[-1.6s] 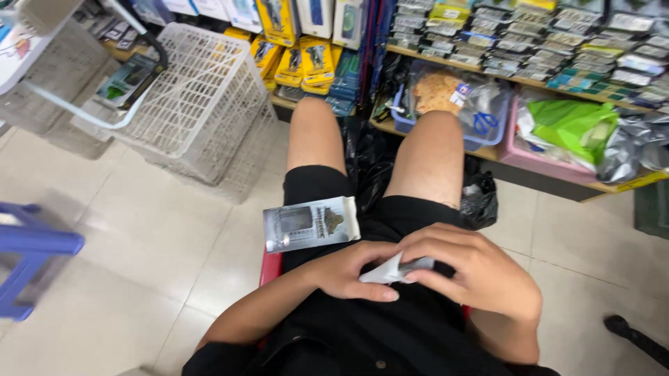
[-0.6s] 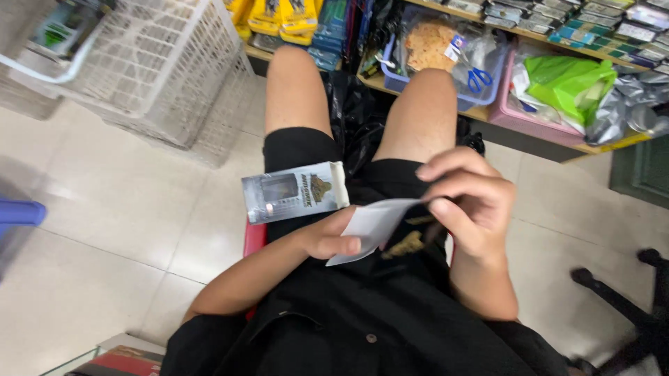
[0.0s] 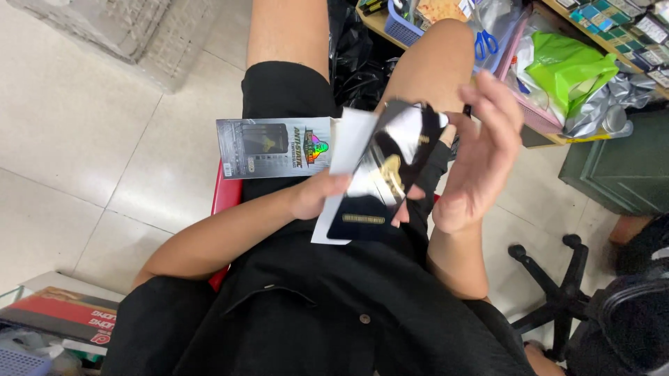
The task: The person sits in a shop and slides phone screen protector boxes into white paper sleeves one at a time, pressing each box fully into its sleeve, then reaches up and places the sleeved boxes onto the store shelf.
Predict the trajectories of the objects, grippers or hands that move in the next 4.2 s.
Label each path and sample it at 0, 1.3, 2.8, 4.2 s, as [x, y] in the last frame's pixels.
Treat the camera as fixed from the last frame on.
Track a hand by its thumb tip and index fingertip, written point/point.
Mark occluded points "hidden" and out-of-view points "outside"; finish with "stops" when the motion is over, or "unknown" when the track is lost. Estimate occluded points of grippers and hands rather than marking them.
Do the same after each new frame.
white paper sleeve: [343, 167] [324, 120] [378, 177] [367, 178]
black glass screen protector with gold logo: [387, 172] [358, 126] [405, 184] [426, 171]
left hand: [349, 181]/[411, 182] [320, 125]/[367, 139] [369, 193]/[392, 181] [366, 172]/[366, 153]
right hand: [443, 187]/[446, 125] [341, 255]/[317, 186] [424, 179]/[434, 151] [441, 177]/[493, 168]

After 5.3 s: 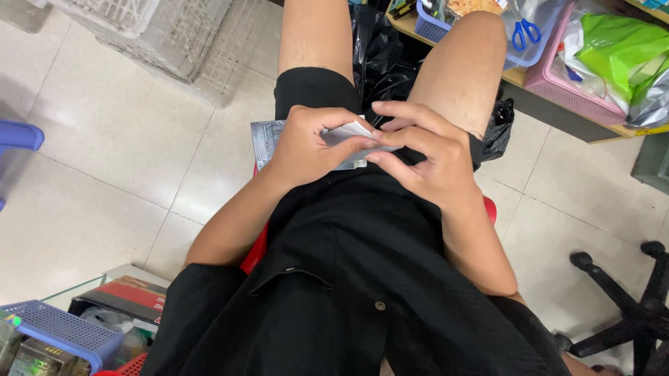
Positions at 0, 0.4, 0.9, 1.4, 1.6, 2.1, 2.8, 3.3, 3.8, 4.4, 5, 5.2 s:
silver anti-static screen protector box: [270, 144] [270, 144] [308, 140] [339, 120] [354, 132] [367, 140] [361, 142] [354, 137] [353, 112] [344, 91] [368, 68] [385, 74]
white paper sleeve: [355, 138] [382, 140] [451, 101] [432, 142] [410, 138] hidden hidden hidden hidden hidden hidden hidden
left hand: [370, 143]/[372, 130] [376, 140]/[380, 120] [344, 167]/[352, 110] [368, 145]/[357, 84] [378, 155]/[370, 90] [388, 167]/[370, 91] [387, 171]/[385, 112] [393, 163]/[387, 131] [391, 144]/[389, 114] [382, 112]/[383, 84] [396, 98]/[392, 70] [405, 117]/[395, 85]
right hand: [371, 154]/[383, 137] [390, 146]/[389, 126] [468, 112]/[484, 100] [441, 151]/[479, 148] [409, 162]/[443, 127] [392, 167]/[393, 115] [410, 148]/[412, 118] [407, 138]/[396, 115] [402, 128]/[397, 99] [391, 108]/[386, 80] [404, 80]/[400, 44] [412, 78]/[408, 35]

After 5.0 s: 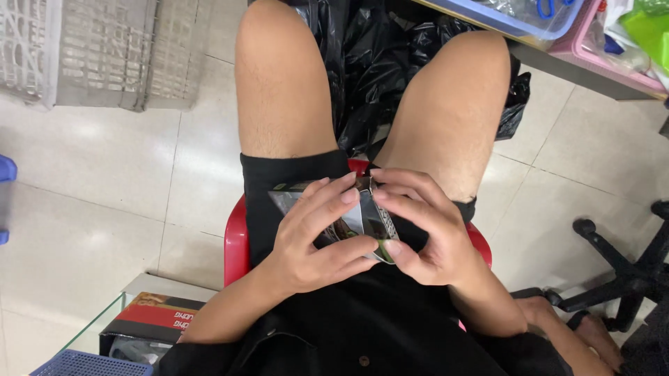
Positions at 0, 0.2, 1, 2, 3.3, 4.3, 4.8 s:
silver anti-static screen protector box: [340, 214] [361, 244] [366, 214] [555, 21] hidden hidden hidden
left hand: [375, 251]/[368, 236] [386, 284]/[372, 268] [383, 254]/[370, 226] [430, 104]/[425, 36] outside outside [123, 124]/outside
right hand: [385, 238]/[377, 194] [391, 278]/[384, 220] [378, 233]/[394, 175] [556, 103]/[596, 97] [252, 136]/[264, 95] [186, 185]/[176, 150] [222, 179]/[224, 138]

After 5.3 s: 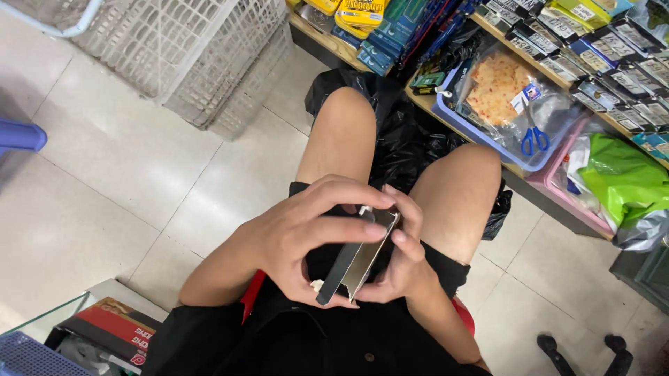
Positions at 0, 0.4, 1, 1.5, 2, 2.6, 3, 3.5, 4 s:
silver screen protector box labeled 12 ProMax: [358, 254] outside outside outside outside outside outside [486, 352] [510, 186]
left hand: [356, 294]/[376, 231] outside/[366, 318] outside outside outside outside outside [416, 370]/[466, 305] [481, 191]/[519, 167]
right hand: [344, 279]/[403, 233] [344, 334]/[367, 343] outside outside outside outside outside [417, 347]/[483, 308] [505, 233]/[531, 210]

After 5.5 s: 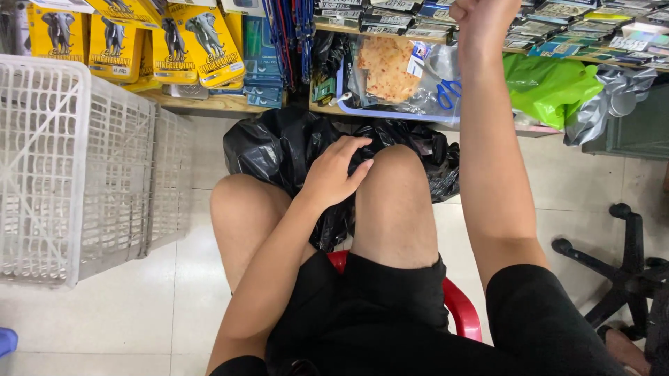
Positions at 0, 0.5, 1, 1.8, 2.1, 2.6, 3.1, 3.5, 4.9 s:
white screen protector box with blue picture: hidden hidden hidden [287, 149] [156, 179] [11, 229] [26, 265] stops
left hand: [369, 162]/[369, 141] [368, 162]/[368, 142] [363, 164]/[362, 145] [260, 192]/[281, 179] [139, 225]/[163, 218] [19, 254]/outside [313, 155]/[299, 124] outside unknown

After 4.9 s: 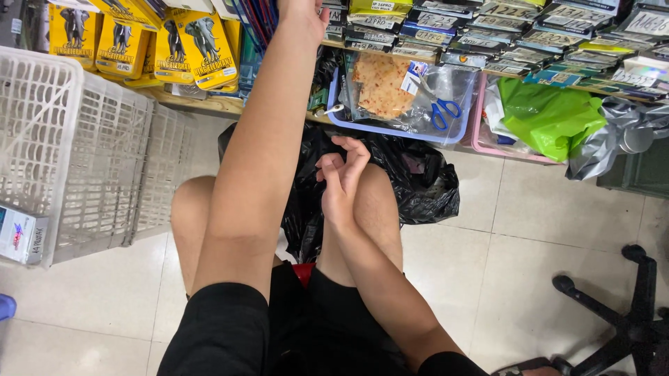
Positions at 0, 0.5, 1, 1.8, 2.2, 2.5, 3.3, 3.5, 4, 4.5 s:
stack of anti-static screen protector boxes: hidden hidden hidden [335, 99] [327, 112] [211, 159] outside outside outside outside
right hand: [325, 159]/[348, 138] [324, 156]/[346, 134] [331, 153]/[352, 132] [368, 124]/[364, 99] [363, 137]/[338, 118] [297, 178]/[262, 147] outside outside [1, 159]/outside [334, 145]/[344, 127]

